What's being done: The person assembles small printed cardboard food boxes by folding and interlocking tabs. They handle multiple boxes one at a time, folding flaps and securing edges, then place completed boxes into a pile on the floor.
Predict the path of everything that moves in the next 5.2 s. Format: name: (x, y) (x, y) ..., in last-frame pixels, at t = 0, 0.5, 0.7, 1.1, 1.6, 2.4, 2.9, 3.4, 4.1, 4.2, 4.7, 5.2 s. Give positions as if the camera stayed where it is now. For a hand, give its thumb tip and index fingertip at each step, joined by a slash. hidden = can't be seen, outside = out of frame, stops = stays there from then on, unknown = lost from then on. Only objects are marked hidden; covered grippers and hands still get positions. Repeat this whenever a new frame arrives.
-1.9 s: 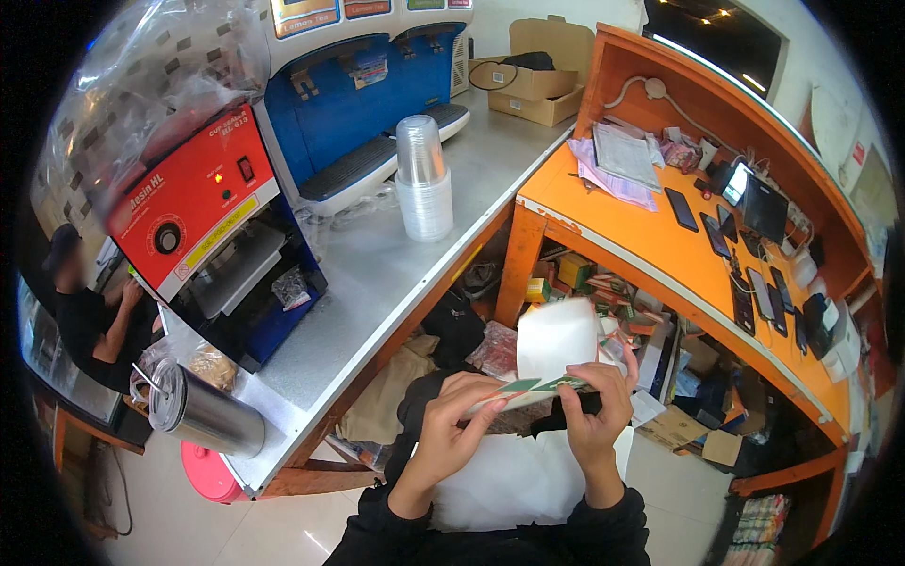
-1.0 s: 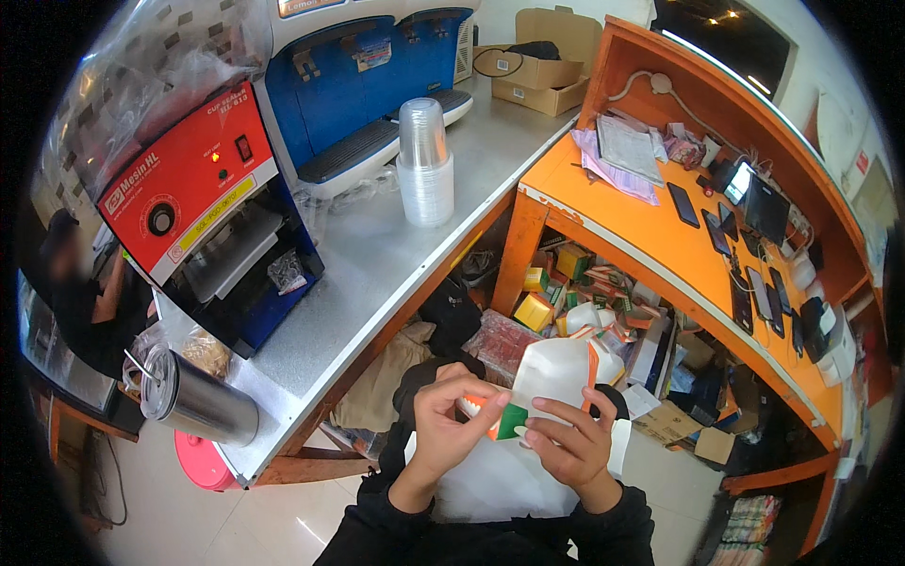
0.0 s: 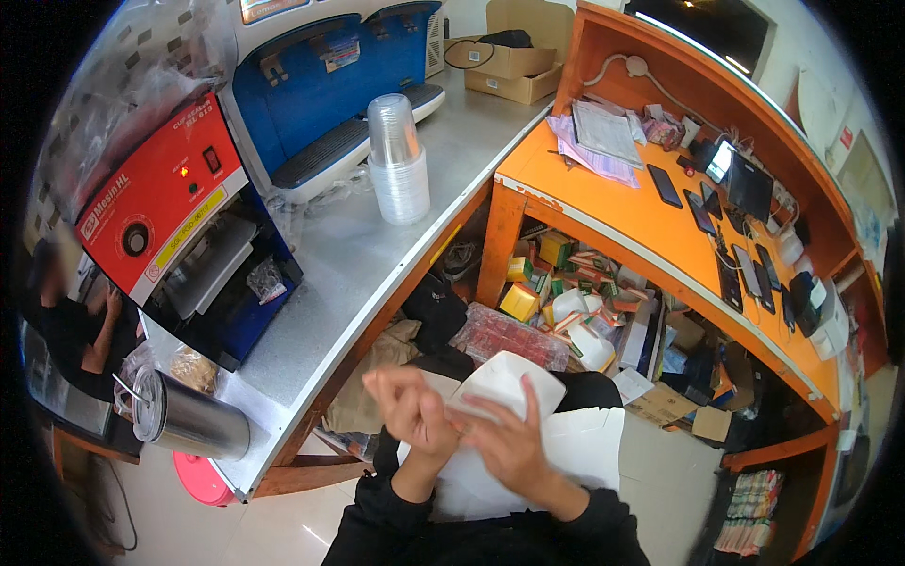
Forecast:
printed cardboard food box: (488, 398) (524, 332) stops
printed cardboard food box: (523, 461) (523, 461) (523, 461) (512, 466) (568, 406) (482, 383) (488, 365) (491, 333) (534, 383) (547, 379) (537, 384) (585, 303)
left hand: (435, 392)/(436, 399) (405, 377)/(396, 359) (395, 377)/(389, 362) (409, 389)/(408, 379) (405, 417)/(410, 412) (486, 419)/(481, 418) (485, 420)/(476, 407) (448, 399)/(441, 392) (498, 369)/(481, 343) (498, 365)/(487, 357) (512, 395)/(504, 397) (493, 428)/(471, 430)
right hand: (466, 437)/(460, 409) (449, 461)/(445, 415) (457, 471)/(451, 430) (462, 469)/(453, 438) (639, 375)/(652, 371) (501, 419)/(525, 418) (492, 418)/(505, 423) (521, 405)/(544, 366) (522, 396)/(535, 395) (522, 404)/(531, 404) (520, 411)/(528, 410) (533, 434)/(566, 413)

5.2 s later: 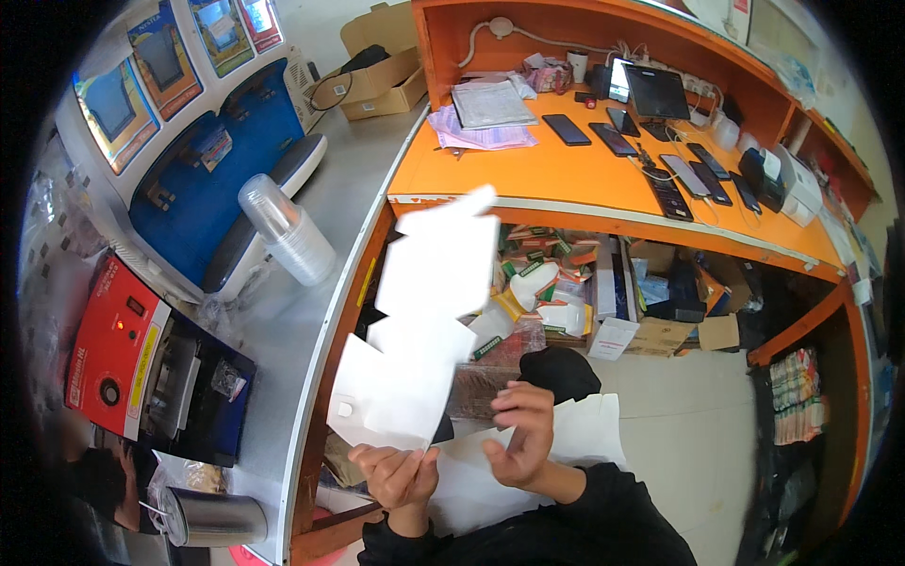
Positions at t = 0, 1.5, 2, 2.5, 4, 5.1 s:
printed cardboard food box: (417, 323) (376, 467) (362, 422) (397, 399) (399, 396) (433, 352)
left hand: (443, 447)/(420, 456) (400, 447)/(361, 429) (444, 434)/(421, 417) (462, 438)/(445, 423) (443, 408)/(432, 403) (432, 397)/(432, 386)
right hand: (471, 445)/(495, 416) (459, 430)/(465, 425) (438, 453)/(433, 409) (464, 433)/(448, 421) (461, 407)/(454, 390) (470, 404)/(473, 351)

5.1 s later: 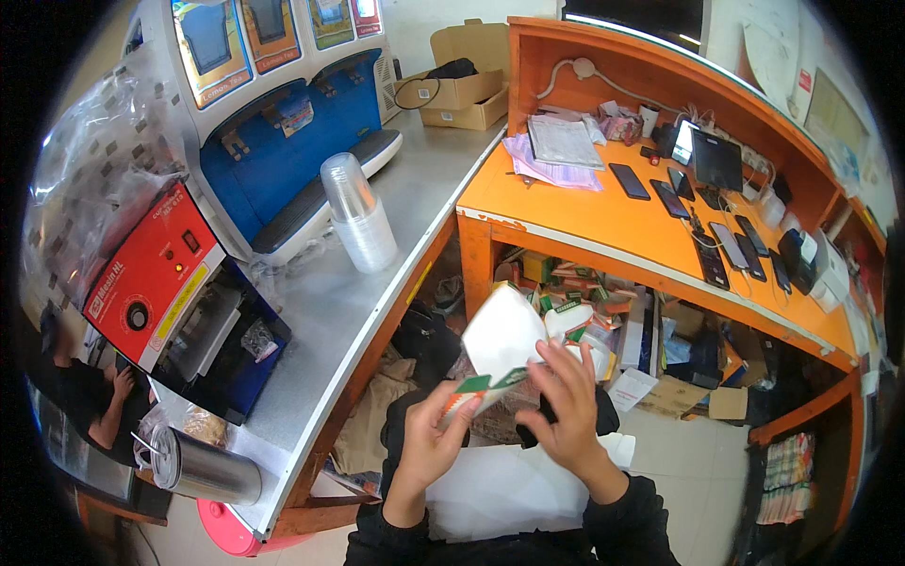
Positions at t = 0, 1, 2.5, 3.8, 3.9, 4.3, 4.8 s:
printed cardboard food box: (498, 357) (493, 379) (470, 341) (470, 341) (470, 341) hidden hidden
printed cardboard food box: (512, 488) (512, 488) (481, 477) (442, 389) (443, 387) (466, 368) (481, 361)
left hand: (475, 401)/(477, 391) (498, 419)/(487, 429) (374, 417)/(378, 415) (474, 432)/(466, 421) (472, 430)/(464, 418) (452, 442)/(439, 435) (423, 406)/(402, 362)
right hand: (509, 414)/(527, 365) (504, 432)/(505, 426) (510, 444)/(511, 439) (484, 426)/(492, 416) (482, 431)/(483, 416) (514, 424)/(527, 389) (538, 377)/(547, 360)

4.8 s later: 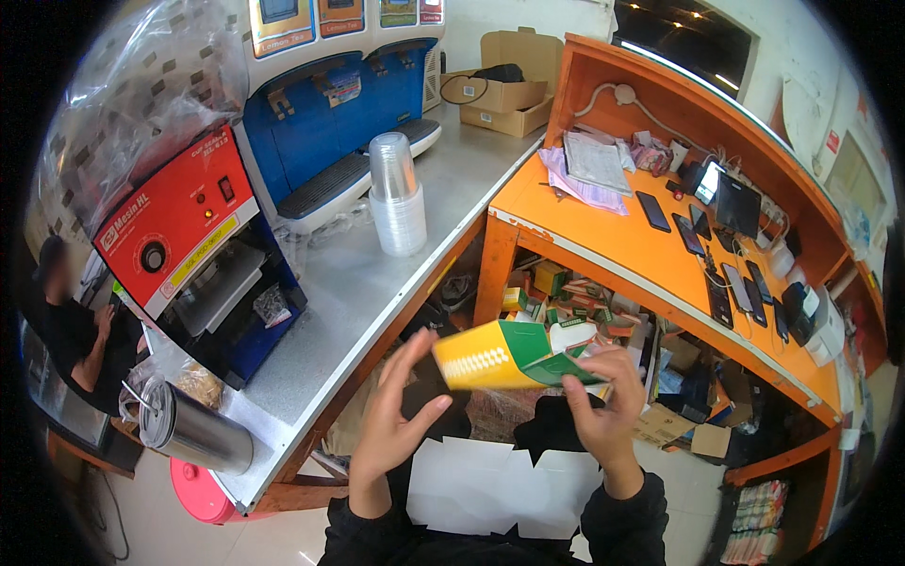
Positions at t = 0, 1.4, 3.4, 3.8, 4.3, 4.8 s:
printed cardboard food box: (516, 357) (536, 300) (427, 392) (484, 364) (458, 366) (459, 369)
left hand: (446, 395)/(431, 348) (532, 436)/(534, 433) (479, 419)/(459, 383) (455, 431)/(451, 390) (443, 393)/(447, 375) (439, 406)/(437, 380)
right hand: (564, 379)/(577, 364) (556, 392)/(569, 364) (504, 432)/(507, 401) (576, 371)/(567, 364) (543, 440)/(553, 442) (542, 440)/(562, 431)

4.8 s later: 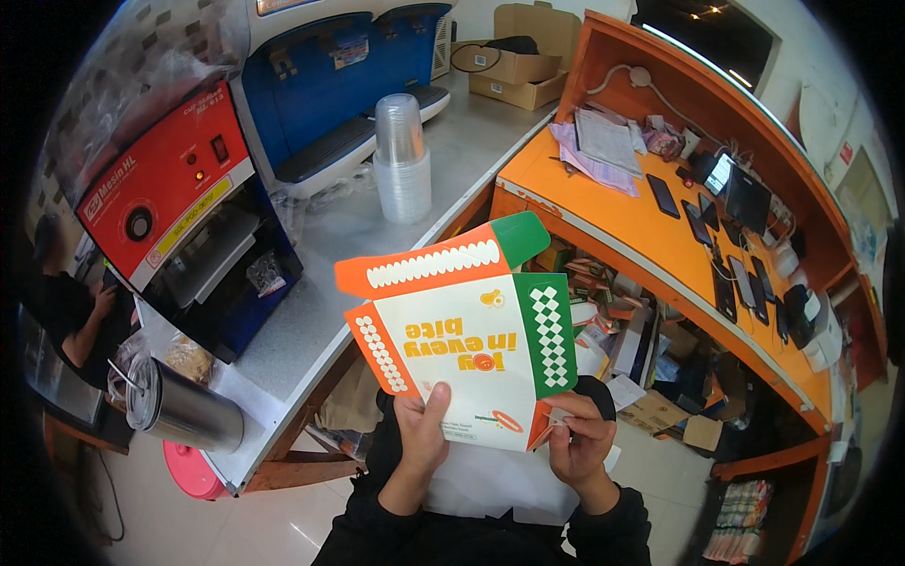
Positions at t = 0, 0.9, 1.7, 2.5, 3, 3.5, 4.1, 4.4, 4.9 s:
printed cardboard food box: (464, 347) (531, 361) (517, 372) (538, 388) (509, 412) (515, 402) (524, 392) (520, 416) (516, 416)
left hand: (440, 384)/(439, 357) (505, 379)/(471, 328) (523, 414)/(517, 410) (515, 411)/(509, 407) (534, 453)/(525, 451) (500, 390)/(472, 403) (531, 404)/(521, 385) (526, 393)/(514, 395) (514, 397)/(515, 392)
right hand: (547, 425)/(569, 417) (550, 374)/(563, 364) (530, 424)/(539, 421) (533, 427)/(543, 422) (538, 457)/(534, 442) (541, 419)/(530, 418) (547, 423)/(561, 401) (563, 410)/(571, 400) (553, 401)/(555, 395)

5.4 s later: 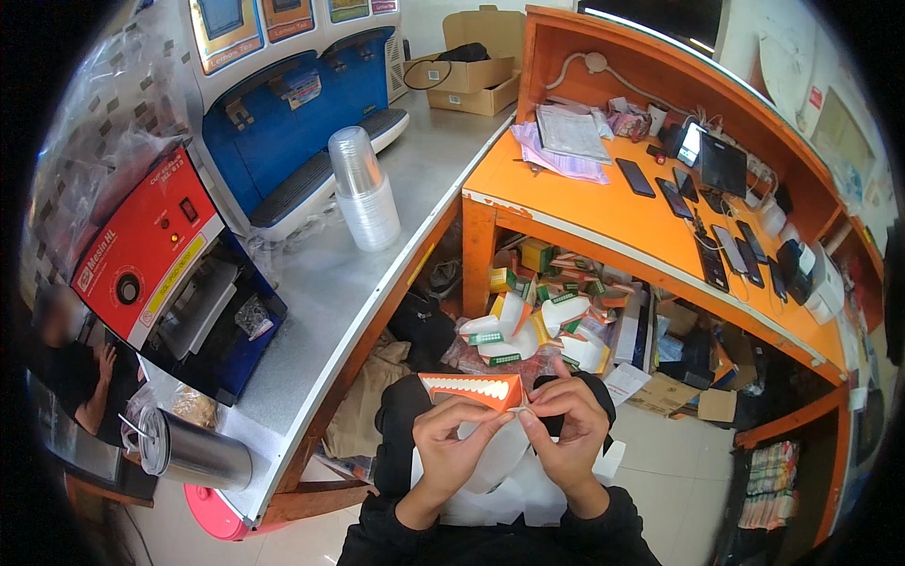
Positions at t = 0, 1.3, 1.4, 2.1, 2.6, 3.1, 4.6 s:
printed cardboard food box: (489, 424) (506, 399) (512, 366) (475, 324) stops
printed cardboard food box: (515, 495) (515, 495) (515, 495) (500, 488) (573, 345) (420, 385) (471, 398)
left hand: (506, 417)/(498, 411) (519, 397)/(522, 373) (508, 392)/(503, 358) (433, 464)/(430, 451) (425, 447)/(406, 418) (418, 444)/(401, 435) (418, 413)/(396, 376)
right hand: (521, 414)/(534, 414) (523, 393)/(515, 348) (531, 357)/(530, 313) (472, 476)/(469, 461) (611, 377)/(630, 376) (476, 450)/(473, 440) (540, 380)/(548, 369)

